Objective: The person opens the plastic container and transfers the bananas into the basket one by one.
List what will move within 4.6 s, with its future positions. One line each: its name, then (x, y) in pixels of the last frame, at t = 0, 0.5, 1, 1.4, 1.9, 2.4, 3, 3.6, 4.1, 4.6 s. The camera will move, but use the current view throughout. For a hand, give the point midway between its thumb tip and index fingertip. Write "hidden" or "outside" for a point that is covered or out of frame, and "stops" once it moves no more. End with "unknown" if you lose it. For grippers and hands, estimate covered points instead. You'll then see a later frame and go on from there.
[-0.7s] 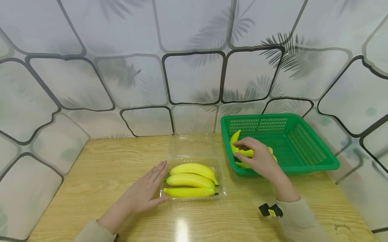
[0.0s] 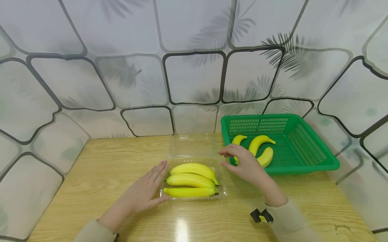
yellow banana: (190, 192) (190, 192) (190, 192) (190, 192) (190, 192) (190, 192) (190, 193) (190, 192) (193, 190) (195, 181)
right hand: (219, 158) (210, 167) (207, 173) (206, 179) (205, 185) (206, 189) (207, 190) (207, 187) (206, 179) (209, 168)

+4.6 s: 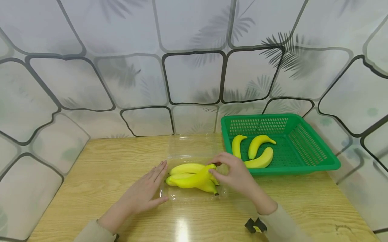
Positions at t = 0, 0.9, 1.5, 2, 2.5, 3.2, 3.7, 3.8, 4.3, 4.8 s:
yellow banana: (195, 181) (215, 157) (232, 149) (241, 146) (253, 142) (263, 147) (263, 152) (263, 152) (261, 152) (247, 146)
right hand: (209, 168) (232, 147) (249, 141) (260, 138) (272, 135) (280, 140) (280, 145) stops

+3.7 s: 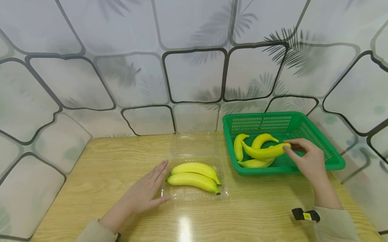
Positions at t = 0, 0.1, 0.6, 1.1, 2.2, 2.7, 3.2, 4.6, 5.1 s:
yellow banana: (266, 153) (265, 153) (264, 154) (251, 147) stops
right hand: (283, 144) (282, 146) (281, 147) (281, 146) (266, 144) (253, 148) (239, 151) (211, 164) (203, 169)

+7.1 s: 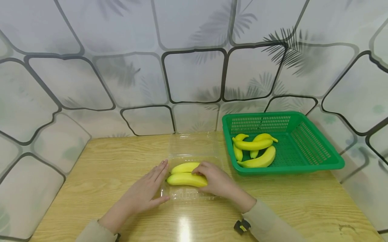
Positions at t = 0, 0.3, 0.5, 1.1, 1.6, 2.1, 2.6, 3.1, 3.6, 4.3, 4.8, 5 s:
yellow banana: (193, 179) (193, 179) (193, 179) (193, 180) (193, 180) (193, 181) (193, 181) (195, 180) (198, 175) (209, 160) (223, 150) (229, 149)
right hand: (195, 182) (197, 183) (197, 184) (197, 182) (198, 182) (198, 183) (198, 182) (200, 181) (204, 175) (215, 162) (229, 152) (235, 150)

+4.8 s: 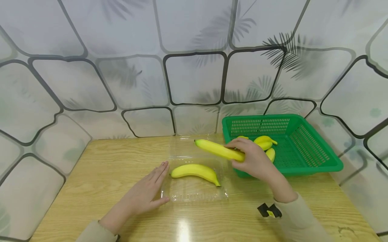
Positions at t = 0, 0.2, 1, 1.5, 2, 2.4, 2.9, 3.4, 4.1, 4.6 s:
yellow banana: (222, 151) (229, 149) (253, 146) (260, 148) (261, 153) stops
right hand: (228, 153) (234, 151) (257, 150) (264, 151) (267, 155) (268, 153) (265, 150) (258, 149) (242, 151) (230, 155)

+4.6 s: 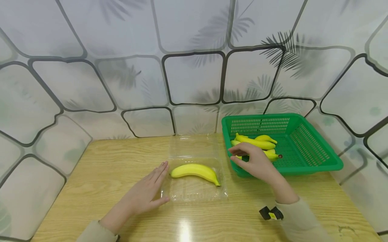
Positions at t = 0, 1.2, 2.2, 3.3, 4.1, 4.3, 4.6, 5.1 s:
right hand: (230, 155) (205, 163) (196, 168) (197, 167) (199, 172) stops

